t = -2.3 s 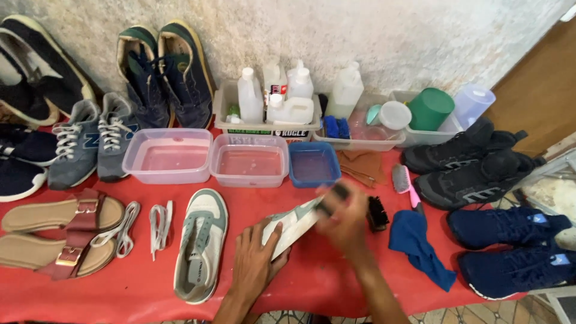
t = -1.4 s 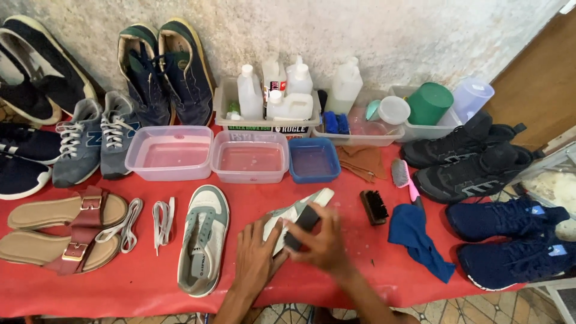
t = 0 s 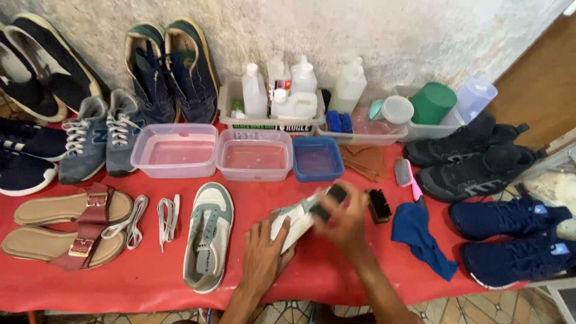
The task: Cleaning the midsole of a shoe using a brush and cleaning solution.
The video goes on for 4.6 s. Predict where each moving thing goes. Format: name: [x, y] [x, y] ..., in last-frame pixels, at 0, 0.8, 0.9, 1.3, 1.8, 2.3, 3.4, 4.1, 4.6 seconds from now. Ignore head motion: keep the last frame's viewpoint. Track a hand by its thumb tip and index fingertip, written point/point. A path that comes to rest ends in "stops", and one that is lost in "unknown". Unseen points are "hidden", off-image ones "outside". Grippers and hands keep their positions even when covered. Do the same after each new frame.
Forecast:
white and green sneaker: [295, 221] [299, 220] [299, 220] [300, 221] [304, 219] [301, 223] [307, 220] [304, 221] [305, 225]
black shoe brush: [328, 203] [341, 196] [333, 203] [335, 201] [353, 192] [343, 197] [356, 194] [345, 193] [342, 198]
right hand: [312, 217]/[317, 193] [324, 205]/[329, 184] [317, 216]/[321, 191] [320, 216]/[319, 193] [335, 201]/[341, 181] [329, 208]/[329, 187] [351, 190]/[352, 180] [328, 200]/[335, 182] [323, 208]/[329, 187]

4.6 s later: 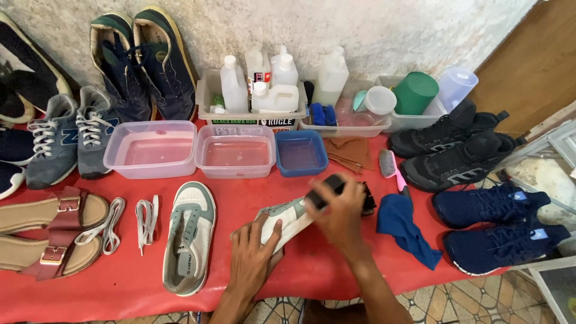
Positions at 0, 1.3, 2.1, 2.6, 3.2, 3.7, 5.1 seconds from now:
white and green sneaker: [289, 221] [288, 216] [287, 215] [285, 214] [284, 213] [281, 214] [273, 212]
black shoe brush: [325, 192] [329, 187] [333, 182] [296, 221] [313, 205] [295, 217] [326, 201]
brown cloth: [348, 153] [348, 153] [348, 153] [348, 153] [348, 153] [348, 153] [339, 146]
left hand: [280, 250]/[280, 220] [279, 247]/[279, 217] [280, 247]/[275, 216] [282, 246]/[275, 214] [280, 241]/[273, 213] [280, 245]/[273, 215] [273, 243]/[256, 215]
right hand: [306, 203]/[311, 182] [312, 201]/[315, 179] [317, 190]/[323, 170] [279, 238]/[283, 213] [294, 218]/[305, 197] [279, 236]/[283, 211] [342, 157]/[344, 156]

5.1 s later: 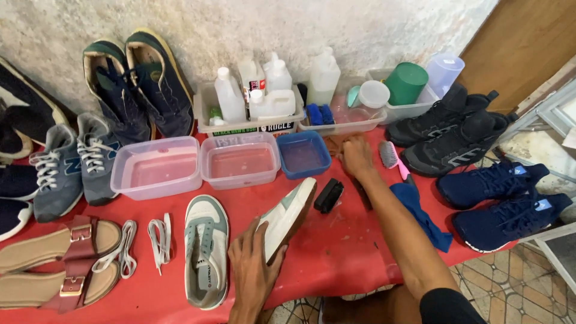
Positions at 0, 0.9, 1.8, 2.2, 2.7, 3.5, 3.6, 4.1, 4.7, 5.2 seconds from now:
white and green sneaker: [283, 219] [288, 223] [285, 227] [290, 216] [286, 225] [285, 218] [286, 218] [282, 221] [284, 225] [276, 229]
brown cloth: [337, 146] [351, 182] [315, 204] [283, 245] [324, 206] [279, 238] [277, 245] [284, 247] [342, 182] [308, 212]
left hand: [286, 249]/[266, 224] [282, 252]/[266, 226] [281, 253]/[264, 225] [284, 253]/[260, 223] [289, 253]/[258, 223] [289, 262]/[249, 220] [288, 264]/[249, 220] [284, 253]/[254, 224] [276, 270]/[259, 226] [280, 269]/[250, 225]
right hand: [341, 156]/[343, 155] [352, 184]/[353, 177] [311, 221]/[302, 200] [277, 261]/[259, 246] [344, 188]/[335, 187] [290, 259]/[261, 242] [289, 268]/[258, 255] [295, 247]/[285, 250] [350, 188]/[335, 188] [293, 227]/[286, 207]

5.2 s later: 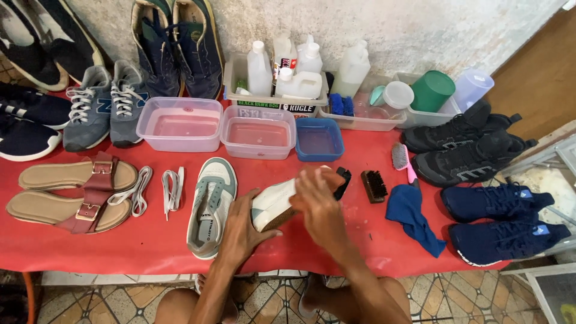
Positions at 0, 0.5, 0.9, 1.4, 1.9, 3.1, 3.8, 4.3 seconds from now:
white and green sneaker: [283, 200] [287, 192] [290, 197] [295, 197] [285, 202] [291, 198] [294, 191] [297, 200]
brown cloth: [319, 185] [270, 210] [343, 183] [338, 168] [321, 185] [336, 169] [314, 213] [367, 163]
left hand: [280, 237]/[260, 190] [277, 230]/[257, 187] [281, 236]/[268, 191] [293, 232]/[275, 194] [288, 232]/[267, 195] [288, 219]/[267, 198] [287, 219]/[265, 193] [284, 226]/[284, 201]
right hand: [300, 199]/[297, 180] [269, 227]/[255, 219] [364, 174]/[355, 183] [338, 179]/[333, 168] [303, 208]/[294, 184] [327, 188]/[321, 158] [294, 204]/[277, 207] [363, 177]/[361, 167]

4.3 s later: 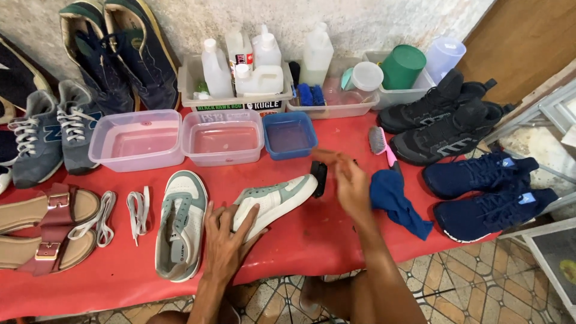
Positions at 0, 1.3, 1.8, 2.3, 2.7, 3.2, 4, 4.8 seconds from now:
white and green sneaker: [273, 201] [257, 193] [259, 193] [265, 195] [264, 198] [260, 193] [265, 193] [265, 200]
black shoe brush: [319, 178] [319, 178] [319, 178] [319, 178] [312, 171] [318, 152] [275, 130] [201, 209]
brown cloth: [329, 157] [318, 179] [334, 130] [337, 135] stops
left hand: [263, 230]/[258, 205] [263, 220]/[238, 195] [262, 224]/[238, 196] [255, 232]/[233, 191] [256, 227]/[229, 193] [253, 226]/[229, 197] [252, 237]/[232, 194] [260, 237]/[245, 196]
right hand: [338, 168]/[335, 157] [338, 166]/[334, 172] [336, 141]/[343, 124] [294, 192]/[315, 193] [319, 175]/[332, 170] [337, 142]/[341, 132] [287, 121]/[290, 111] [246, 193]/[239, 179]

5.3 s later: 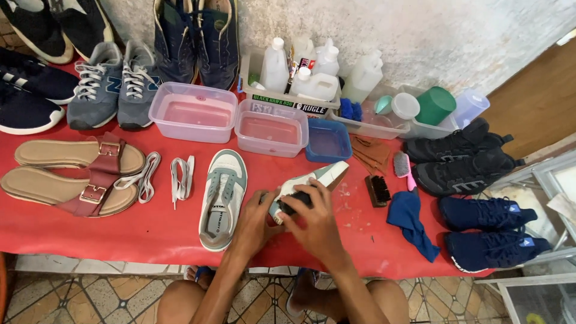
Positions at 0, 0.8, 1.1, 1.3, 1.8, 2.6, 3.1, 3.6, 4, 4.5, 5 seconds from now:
white and green sneaker: [306, 187] [308, 190] [309, 187] [307, 191] [310, 199] [311, 228] [300, 220] [307, 207] [302, 205] [295, 208] [297, 209]
black shoe brush: [295, 202] [296, 214] [296, 215] [308, 204] [342, 201] [341, 209] [370, 190] [350, 188] [346, 185] [321, 190] [333, 182]
left hand: [285, 229]/[280, 189] [280, 231]/[283, 193] [281, 232]/[282, 194] [281, 231]/[283, 195] [310, 249]/[292, 194] [323, 268]/[320, 199] [310, 230]/[299, 207] [310, 218]/[294, 196] [305, 214]/[298, 193] [301, 220]/[288, 203] [305, 216]/[286, 204]
right hand: [278, 213]/[280, 199] [281, 226]/[284, 214] [281, 229]/[283, 216] [294, 212]/[298, 200] [351, 199]/[346, 183] [356, 195]/[329, 204] [398, 186]/[369, 180] [343, 194]/[354, 177] [332, 189]/[345, 175] [305, 206]/[310, 185] [318, 190]/[323, 175]

